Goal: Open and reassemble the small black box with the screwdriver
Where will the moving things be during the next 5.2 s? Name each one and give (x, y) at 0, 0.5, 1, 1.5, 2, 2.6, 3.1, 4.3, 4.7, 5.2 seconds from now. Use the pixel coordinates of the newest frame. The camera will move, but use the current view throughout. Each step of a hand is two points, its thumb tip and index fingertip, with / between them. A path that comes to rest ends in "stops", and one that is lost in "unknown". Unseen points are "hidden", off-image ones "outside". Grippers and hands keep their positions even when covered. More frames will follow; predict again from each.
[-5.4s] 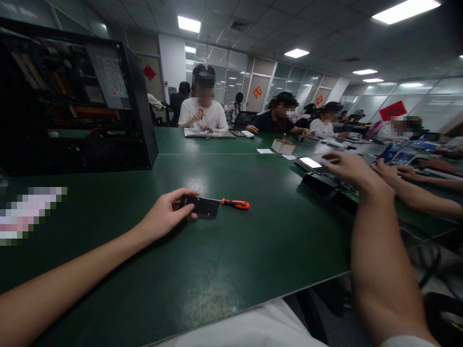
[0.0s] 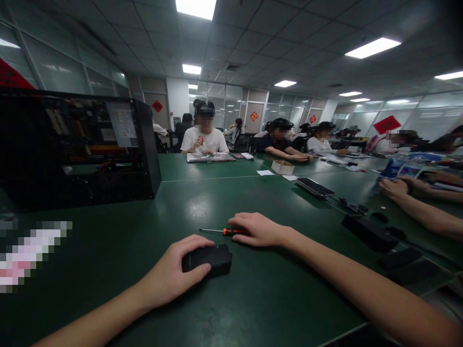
orange and black screwdriver: (226, 231) (238, 212) (243, 206) (236, 193) (233, 205) (232, 202) (230, 204) (230, 208) (225, 212) (220, 215)
small black box: (208, 261) (208, 266) (216, 255) (217, 238) (221, 244) stops
left hand: (209, 265)/(216, 248) (207, 269)/(216, 251) (217, 261)/(220, 245) (220, 240)/(222, 230) (226, 244)/(225, 231) (226, 244)/(226, 231) (227, 244)/(226, 231) (219, 252)/(221, 234) stops
right hand: (234, 240)/(226, 228) (240, 208)/(243, 192) (240, 211)/(231, 195) (241, 193)/(232, 193) (239, 211)/(231, 203) (235, 201)/(228, 192) (235, 205)/(225, 197) (228, 207)/(215, 205) (225, 209)/(214, 209) (217, 215)/(208, 215)

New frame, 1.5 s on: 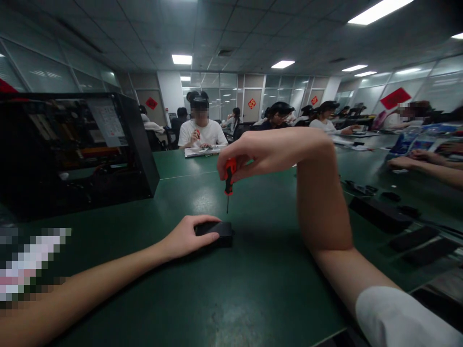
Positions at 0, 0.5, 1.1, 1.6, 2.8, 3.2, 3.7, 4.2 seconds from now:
orange and black screwdriver: (229, 184) (226, 198) (227, 195) (225, 197) (225, 201) (219, 206) (213, 210) (213, 210)
small black box: (213, 234) (218, 239) stops
left hand: (219, 235)/(222, 224) (225, 238)/(225, 225) (226, 239)/(226, 225) (226, 239)/(226, 224) (219, 246)/(221, 228) stops
right hand: (235, 184)/(226, 184) (233, 203)/(225, 196) (230, 194)/(223, 184) (230, 198)/(220, 189) (224, 201)/(210, 199) (219, 203)/(207, 204) (210, 210)/(202, 210) (211, 210)/(202, 211)

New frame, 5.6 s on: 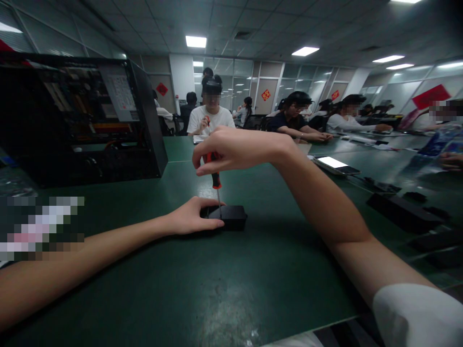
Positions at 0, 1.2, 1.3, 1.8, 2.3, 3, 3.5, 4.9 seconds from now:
left hand: (227, 224)/(228, 209) (225, 224)/(229, 211) (225, 224)/(229, 211) (224, 222)/(231, 205) (223, 207)/(227, 212) (226, 208)/(225, 214) (223, 208)/(225, 211) (221, 206)/(225, 210)
right hand: (198, 177)/(199, 173) (215, 184)/(203, 189) (211, 183)/(205, 186) (216, 181)/(203, 181) (208, 172)/(211, 167) (213, 168)/(214, 171) (216, 162)/(210, 169) (217, 168)/(210, 169)

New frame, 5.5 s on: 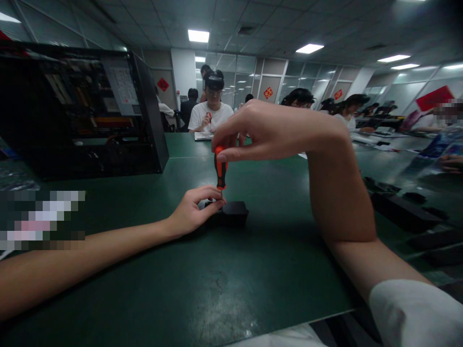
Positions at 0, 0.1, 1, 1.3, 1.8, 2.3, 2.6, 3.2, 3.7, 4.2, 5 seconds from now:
right hand: (220, 164)/(220, 164) (221, 163)/(224, 163) (223, 161)/(218, 166) (226, 166)/(218, 163) (234, 166)/(220, 163) (229, 165)/(219, 162) (224, 166)/(216, 164) (230, 166)/(215, 169) (228, 171)/(214, 175) (226, 166)/(216, 168) (223, 163)/(208, 166)

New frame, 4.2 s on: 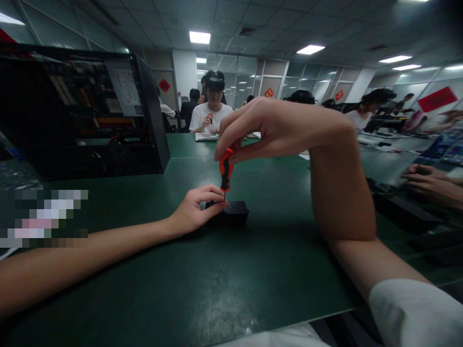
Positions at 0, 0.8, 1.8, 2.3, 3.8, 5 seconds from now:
orange and black screwdriver: (226, 179) (222, 178) (223, 180) (229, 175) (252, 168) (254, 169)
left hand: (228, 205)/(229, 209) (227, 204)/(225, 208) (230, 205)/(224, 209) (231, 213)/(233, 199) stops
right hand: (228, 165)/(218, 168) (224, 162)/(209, 166) (230, 170)/(217, 182) (229, 174)/(222, 175) (250, 168)/(246, 168) (254, 168)/(251, 168)

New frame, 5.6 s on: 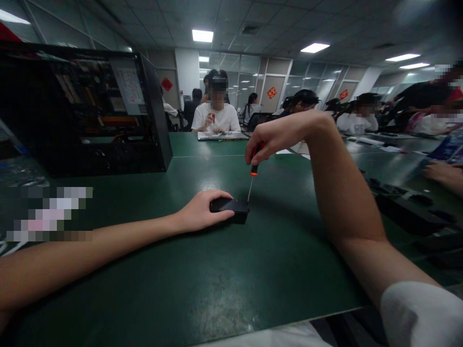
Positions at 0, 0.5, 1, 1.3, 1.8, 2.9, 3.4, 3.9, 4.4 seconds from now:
orange and black screwdriver: (255, 168) (271, 187) (285, 197) (293, 191) (287, 196) (269, 189) (259, 203) (255, 207) (253, 204)
right hand: (254, 168)/(249, 168) (268, 191)/(265, 191) (285, 204)/(278, 200) (292, 198)/(278, 194) (286, 202)/(275, 198) (271, 193)/(260, 186) (259, 205)/(251, 200) (256, 213)/(249, 204) (255, 210)/(243, 199)

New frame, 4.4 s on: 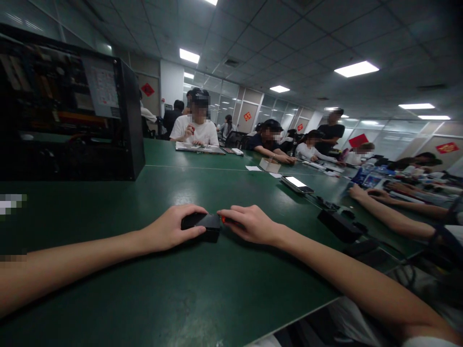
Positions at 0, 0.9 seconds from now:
right hand: (227, 225)/(217, 215) (237, 222)/(221, 214)

